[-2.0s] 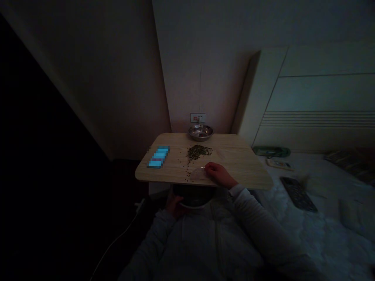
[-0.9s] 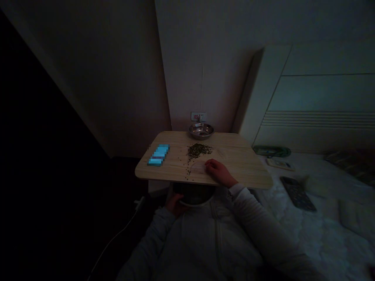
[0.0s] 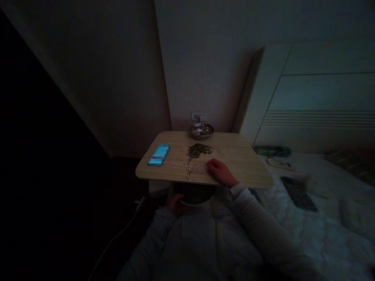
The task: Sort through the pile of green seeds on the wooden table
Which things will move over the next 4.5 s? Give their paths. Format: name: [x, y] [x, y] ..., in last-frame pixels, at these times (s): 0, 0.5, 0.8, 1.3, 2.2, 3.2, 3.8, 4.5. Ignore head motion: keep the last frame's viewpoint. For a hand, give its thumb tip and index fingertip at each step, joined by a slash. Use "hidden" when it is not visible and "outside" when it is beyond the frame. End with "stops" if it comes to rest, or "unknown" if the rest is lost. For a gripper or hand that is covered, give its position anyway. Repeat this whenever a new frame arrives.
right hand: [208, 166]/[207, 167] [208, 166]/[207, 167] [208, 166]/[207, 167] [209, 166]/[208, 167] [209, 165]/[208, 166] [209, 166]/[208, 166] [209, 165]/[209, 166] [203, 172]/[203, 173]

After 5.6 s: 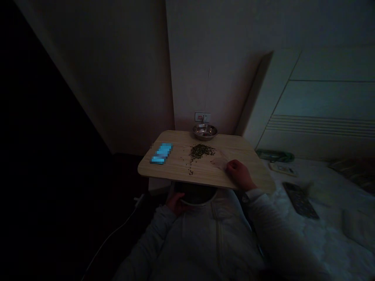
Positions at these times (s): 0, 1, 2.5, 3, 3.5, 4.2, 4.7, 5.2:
clear plastic scraper: [219, 163] [212, 172] [214, 160] [211, 161] [204, 175] [200, 169] [199, 169] [196, 167]
right hand: [228, 166]/[227, 168] [220, 173]/[220, 175] [221, 159]/[219, 159] [219, 161]/[217, 161] [212, 173]/[211, 173] [207, 169]/[206, 169] [207, 169]/[205, 169] [203, 168]/[201, 168]

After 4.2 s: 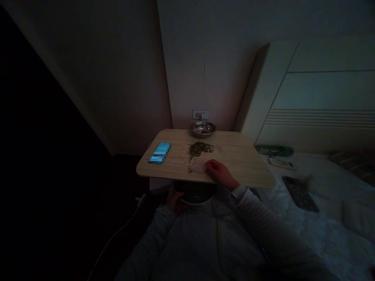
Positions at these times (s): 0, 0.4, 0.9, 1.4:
clear plastic scraper: [199, 167] [198, 167] [195, 165] [193, 173]
right hand: [206, 166]/[205, 167] [206, 166]/[204, 167] [202, 166]/[200, 166] [200, 172]/[199, 173]

